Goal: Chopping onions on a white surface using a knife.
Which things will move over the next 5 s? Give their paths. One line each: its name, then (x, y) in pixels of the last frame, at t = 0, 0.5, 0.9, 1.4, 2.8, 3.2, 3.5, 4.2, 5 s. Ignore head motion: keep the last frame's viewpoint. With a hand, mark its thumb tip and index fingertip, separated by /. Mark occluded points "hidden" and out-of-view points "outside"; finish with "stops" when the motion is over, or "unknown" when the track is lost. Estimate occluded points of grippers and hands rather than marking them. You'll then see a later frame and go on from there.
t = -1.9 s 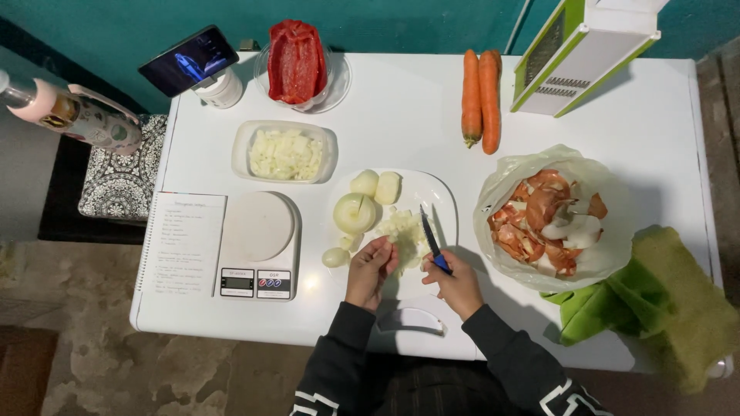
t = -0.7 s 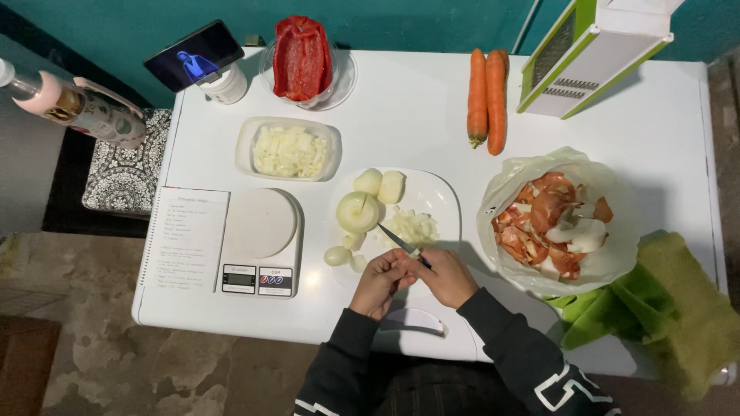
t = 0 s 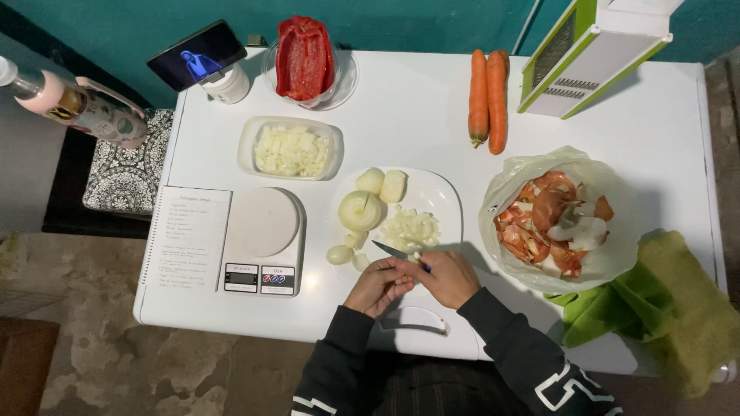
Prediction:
blue-handled knife: (407, 258) (421, 240) (433, 228) (427, 246) (416, 243) (439, 280) (446, 268) (446, 277) (407, 255)
tiny onion scrap: (413, 259) (401, 250) (392, 245) hidden hidden hidden hidden hidden hidden
thin onion slice: (361, 262) (361, 262) (361, 262) (361, 262) (356, 259) (358, 250) (402, 263) (400, 242) (395, 242)
left hand: (401, 267)/(407, 266) (393, 256)/(400, 256) (387, 252)/(393, 247) (484, 257)/(501, 219) (362, 281)/(363, 264) (372, 270)/(365, 255) (391, 265)/(385, 261) (399, 258)/(400, 241) (394, 257)/(394, 250)
right hand: (403, 265)/(428, 276) (411, 254)/(434, 255) (438, 255)/(443, 218) (436, 282)/(445, 254) (422, 262)/(419, 247) (451, 288)/(444, 274) (456, 282)/(451, 267) (459, 294)/(450, 274) (427, 289)/(412, 256)

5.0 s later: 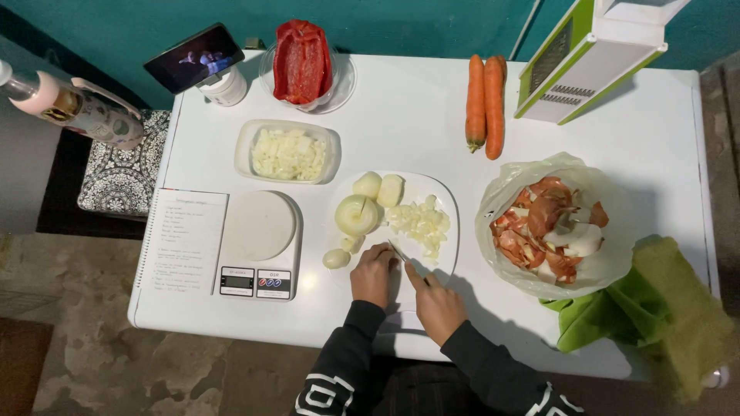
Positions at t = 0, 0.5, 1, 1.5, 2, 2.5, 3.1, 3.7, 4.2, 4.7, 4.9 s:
blue-handled knife: (406, 261) (417, 270) (402, 261) (424, 282) (443, 276) (435, 273) (431, 278) (426, 271) (420, 270) stops
thin onion slice: (394, 248) (396, 252) (397, 253) (402, 254) (409, 259) (414, 261) (408, 258) stops
left hand: (393, 262)/(394, 255) (392, 259)/(391, 257) (390, 264)/(392, 257) (386, 266)/(390, 261) (399, 261)/(409, 255) (410, 270)/(412, 252) (396, 261)/(404, 253) (403, 264)/(401, 261) stops
right hand: (426, 296)/(411, 262) (436, 306)/(421, 273) (422, 294)/(409, 262) (444, 315)/(430, 282) (455, 307)/(448, 278) (448, 307)/(440, 278) (452, 308)/(436, 284) (443, 307)/(432, 275) (442, 308)/(427, 274) stops

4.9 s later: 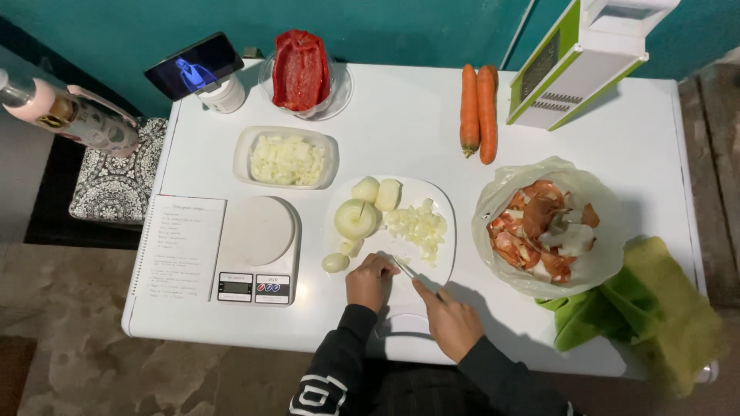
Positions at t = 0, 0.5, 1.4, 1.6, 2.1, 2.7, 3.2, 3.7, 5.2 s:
blue-handled knife: (412, 275) (416, 277) (421, 280) (425, 263) (438, 244) (444, 258) (429, 273) (425, 287) (410, 268)
small onion wedge: (350, 247) (350, 247) (350, 247) (350, 247) (350, 247) (354, 244) (366, 256) (389, 267) (389, 254)
left hand: (392, 269)/(392, 268) (391, 270)/(393, 269) (394, 269)/(389, 270) (396, 256)/(389, 256) (411, 275)/(427, 245) (369, 270)/(362, 247) (371, 266)/(356, 246) (389, 282)/(385, 260) (388, 261)/(386, 256)
right hand: (436, 310)/(417, 278) (440, 305)/(420, 276) (439, 301)/(424, 278) (442, 286)/(429, 263) (455, 274)/(449, 258) (447, 278)/(450, 248) (436, 295)/(436, 276) (435, 306)/(433, 291) (425, 301)/(415, 271)

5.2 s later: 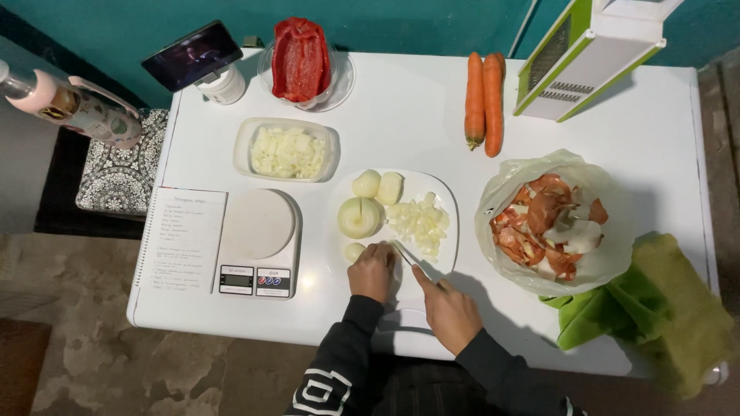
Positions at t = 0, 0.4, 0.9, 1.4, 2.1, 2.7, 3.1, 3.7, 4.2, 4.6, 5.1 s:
blue-handled knife: (413, 263) (405, 255) (423, 274) (403, 256) (404, 265) (409, 271) (406, 270) (406, 268) (422, 283) (440, 277) (426, 269)
left hand: (391, 255)/(389, 250) (392, 256)/(390, 249) (393, 256)/(394, 235) (388, 254)/(387, 251) (388, 253)/(385, 254) (389, 256)/(387, 255) (388, 257)/(387, 257) (386, 257)/(386, 254) (384, 258)/(383, 257) (385, 252)/(388, 233) (400, 256)/(399, 236)
right hand: (428, 297)/(418, 266) (426, 285)/(410, 255) (449, 307)/(429, 276) (424, 290)/(408, 257) (426, 301)/(409, 265) (432, 311)/(413, 274) (428, 310)/(412, 270) (427, 308)/(408, 269) (447, 321)/(426, 286) (456, 314)/(446, 280) (441, 305)/(433, 271)

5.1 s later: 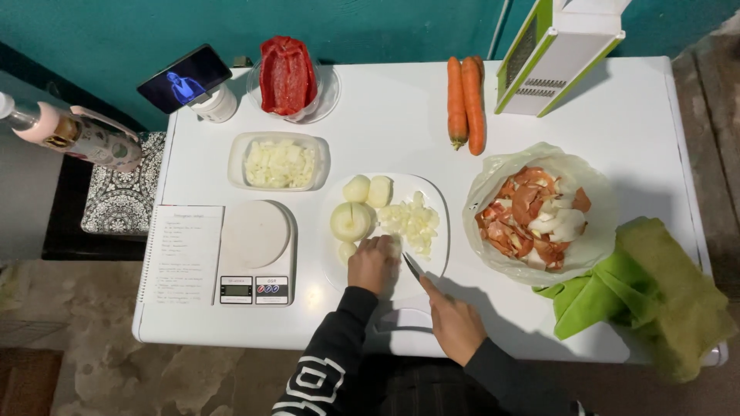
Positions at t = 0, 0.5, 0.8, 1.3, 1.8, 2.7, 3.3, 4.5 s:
blue-handled knife: (417, 273) (404, 255) (411, 264) (399, 256) (406, 261) (408, 265) (399, 253) (396, 255)
right hand: (433, 307)/(425, 275) (423, 290)/(410, 258) (428, 297)/(417, 268) (420, 290)/(405, 257) (427, 297)/(414, 264) (423, 292)/(416, 268) (417, 279)/(404, 252) (418, 286)/(400, 253)

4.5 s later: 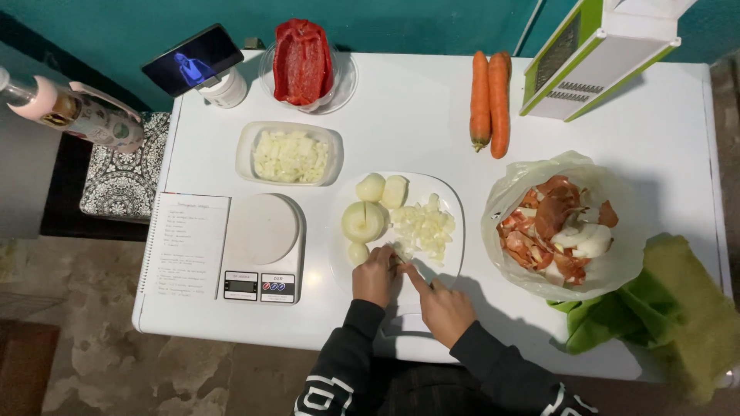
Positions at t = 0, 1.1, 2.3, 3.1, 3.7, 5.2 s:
blue-handled knife: (405, 262) (423, 257) (429, 271) (448, 285) (435, 276) (421, 274)
left hand: (398, 266)/(391, 256) (411, 257)/(393, 253) (376, 277)/(381, 253) (383, 276)/(379, 264) (395, 275)/(395, 264) (400, 270)/(401, 266)
right hand: (427, 296)/(409, 261) (444, 286)/(429, 259) (447, 307)/(430, 273) (464, 301)/(452, 286) (453, 302)/(442, 279) (441, 311)/(428, 276)

